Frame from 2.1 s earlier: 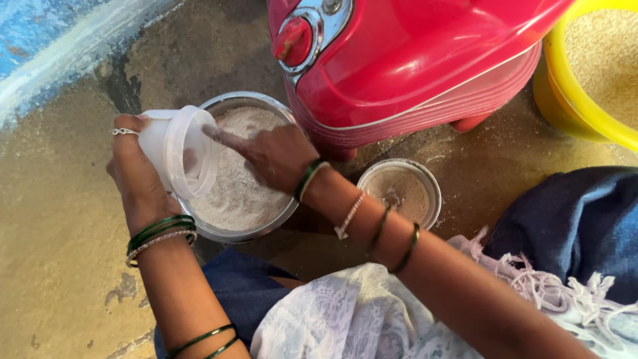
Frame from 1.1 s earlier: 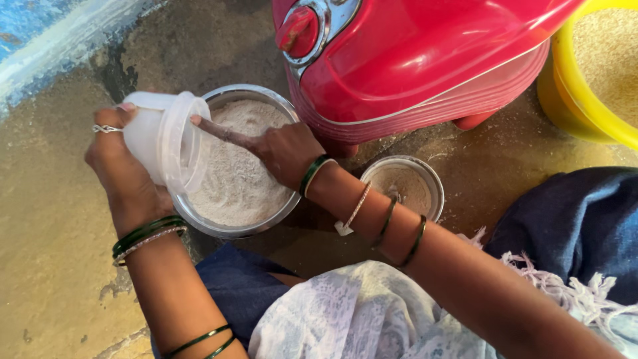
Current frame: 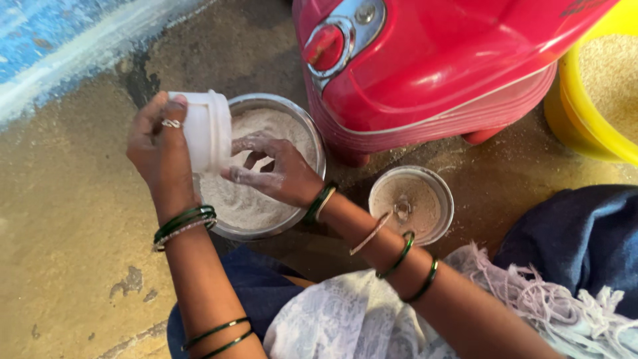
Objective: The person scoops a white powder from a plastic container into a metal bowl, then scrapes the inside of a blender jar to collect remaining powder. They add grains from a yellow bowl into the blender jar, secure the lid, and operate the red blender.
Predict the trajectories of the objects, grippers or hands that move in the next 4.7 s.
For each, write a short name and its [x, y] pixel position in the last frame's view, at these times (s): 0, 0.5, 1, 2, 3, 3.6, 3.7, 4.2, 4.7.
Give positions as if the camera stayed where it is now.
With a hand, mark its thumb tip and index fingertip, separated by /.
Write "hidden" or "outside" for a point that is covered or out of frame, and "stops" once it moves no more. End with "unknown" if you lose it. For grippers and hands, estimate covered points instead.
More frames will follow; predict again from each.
translucent white plastic container: [199, 132] [214, 126] [206, 137] [202, 142] [196, 138] [171, 134] stops
left hand: [177, 101]/[167, 94] [157, 98]/[204, 98] [174, 109]/[189, 103] [163, 113]/[180, 111] [157, 111]/[174, 109] [109, 116]/[145, 97] [106, 117]/[144, 98] [103, 122]/[140, 97] [110, 114]/[142, 97]
right hand: [227, 178]/[229, 155] [259, 176]/[238, 151] [269, 151]/[230, 113] [257, 182]/[220, 148] [265, 162]/[230, 112] [223, 218]/[202, 154] [209, 236]/[186, 167] [233, 205]/[196, 160] [236, 223]/[198, 162]

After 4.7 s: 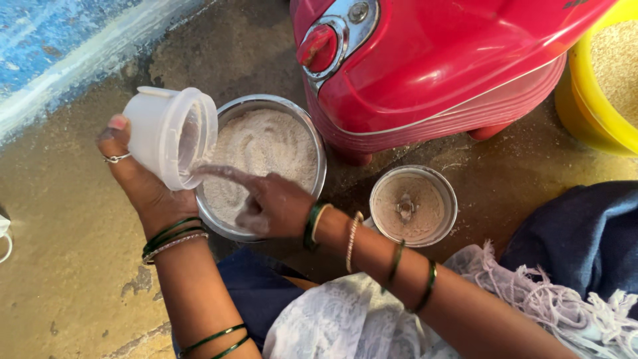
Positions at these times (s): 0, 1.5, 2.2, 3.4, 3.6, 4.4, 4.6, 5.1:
translucent white plastic container: [171, 136] [157, 137] [148, 128] [201, 130] [201, 124] [192, 130] [194, 137] [197, 134]
left hand: [110, 118]/[143, 98] [78, 134]/[119, 99] [61, 132]/[115, 93] [182, 109]/[158, 91] [179, 105]/[154, 89] [162, 144]/[156, 95] [166, 142]/[164, 97] [171, 145]/[167, 103]
right hand: [242, 223]/[201, 163] [231, 209]/[191, 154] [199, 211]/[174, 145] [237, 181]/[213, 135] [213, 200]/[192, 144] [264, 202]/[216, 158] [257, 194]/[223, 150] [255, 204]/[210, 145]

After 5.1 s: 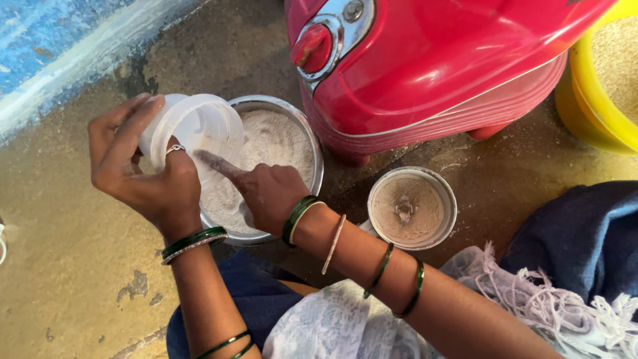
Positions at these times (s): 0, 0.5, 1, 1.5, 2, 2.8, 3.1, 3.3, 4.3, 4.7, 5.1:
translucent white plastic container: [191, 136] [198, 124] [201, 122] [202, 127] [199, 126] [184, 123] [180, 122] [165, 120] [167, 133] [213, 150] [339, 190]
left hand: [165, 148]/[159, 105] [174, 140]/[166, 95] [181, 141]/[176, 98] [175, 150]/[171, 108] [175, 147]/[168, 109] [169, 127]/[162, 111] [167, 135]/[158, 108] [157, 125]/[145, 109] [155, 155]/[140, 127] [183, 147]/[183, 140] [325, 159]/[312, 155]
right hand: [251, 206]/[205, 147] [234, 198]/[211, 129] [255, 158]/[219, 122] [234, 190]/[216, 119] [242, 182]/[213, 122] [237, 204]/[213, 142] [235, 188]/[204, 135] [243, 205]/[216, 142] [250, 182]/[241, 163] [297, 194]/[278, 176] [462, 175]/[476, 164]

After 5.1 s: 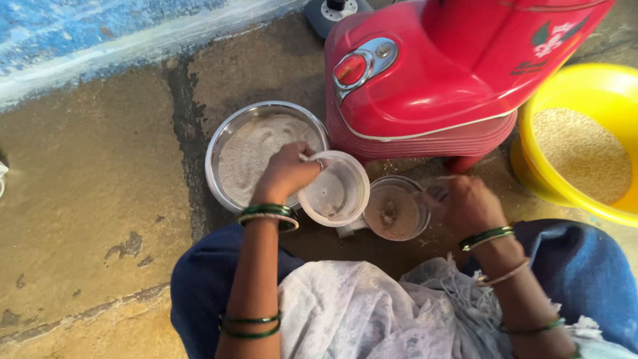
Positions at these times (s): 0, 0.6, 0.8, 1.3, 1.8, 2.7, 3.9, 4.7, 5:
translucent white plastic container: [333, 187] [356, 229] [372, 231] [379, 228] [392, 239] stops
steel blender jar with white handle: [397, 208] [442, 204] [456, 195] [454, 187] [391, 172] [245, 164] [215, 165] [206, 176] [183, 178]
left hand: [326, 163]/[314, 161] [344, 206]/[332, 202] [360, 215]/[349, 200] [370, 220]/[359, 206] [366, 187]/[364, 165] [210, 154]/[224, 133] [171, 145]/[221, 132] [206, 154]/[217, 142] [198, 164]/[201, 147]
right hand: [421, 194]/[431, 191] [466, 197]/[476, 206] [481, 193]/[485, 193] [484, 189]/[490, 192] [436, 175]/[443, 179] [253, 162]/[246, 134] [290, 206]/[245, 194] [320, 167]/[276, 132] [313, 204]/[283, 149]

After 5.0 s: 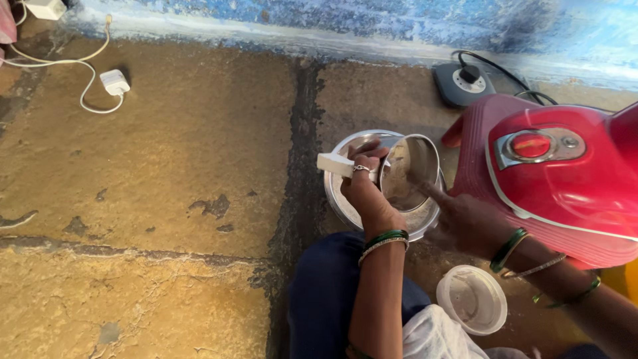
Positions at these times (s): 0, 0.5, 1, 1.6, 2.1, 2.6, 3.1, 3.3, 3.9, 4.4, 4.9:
steel blender jar with white handle: [408, 173] [405, 171] [403, 172] [408, 171] [405, 172] [405, 170] [398, 169] [400, 169] [414, 171] [418, 182] [418, 178]
left hand: [373, 161]/[379, 147] [365, 156]/[371, 141] [361, 162]/[370, 146] [361, 165]/[372, 142] [360, 164]/[369, 140] [365, 162]/[373, 142] [362, 147]/[364, 141] [357, 143]/[373, 140] [354, 141]/[389, 138] [368, 143]/[397, 146] [356, 147]/[387, 142]
right hand: [429, 235]/[419, 176] [433, 158]/[408, 169] [406, 179]/[397, 171] [391, 205]/[382, 196] [424, 196]/[400, 185] [418, 187]/[409, 164] [394, 187]/[385, 172] [390, 183]/[380, 176] [404, 181]/[397, 173] [422, 187]/[407, 163] [403, 207]/[394, 198]

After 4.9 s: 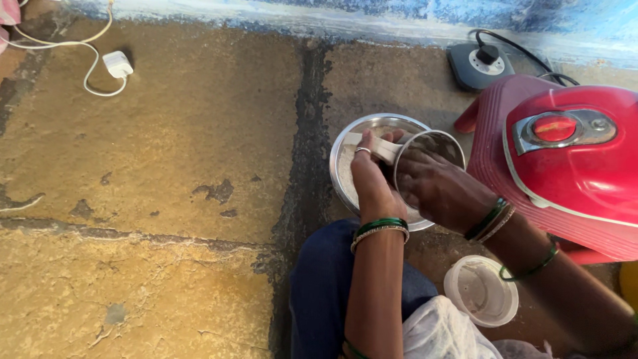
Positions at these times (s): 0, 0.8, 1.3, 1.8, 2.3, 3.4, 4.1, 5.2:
steel blender jar with white handle: [427, 168] [425, 165] [414, 155] [414, 163] [423, 167] [409, 165] [415, 167] [415, 168]
left hand: [362, 135]/[395, 129] [353, 152]/[363, 140] [348, 147]/[364, 133] [345, 156]/[370, 139] [350, 153]/[384, 134] [335, 158]/[362, 139] [340, 159]/[363, 139] [341, 161]/[355, 142]
right hand: [410, 198]/[401, 188] [411, 176]/[413, 171] [399, 143]/[393, 151] [408, 160]/[414, 145] [422, 165]/[417, 146] [419, 191]/[397, 182] [392, 170]/[401, 153] [421, 159]/[419, 148]

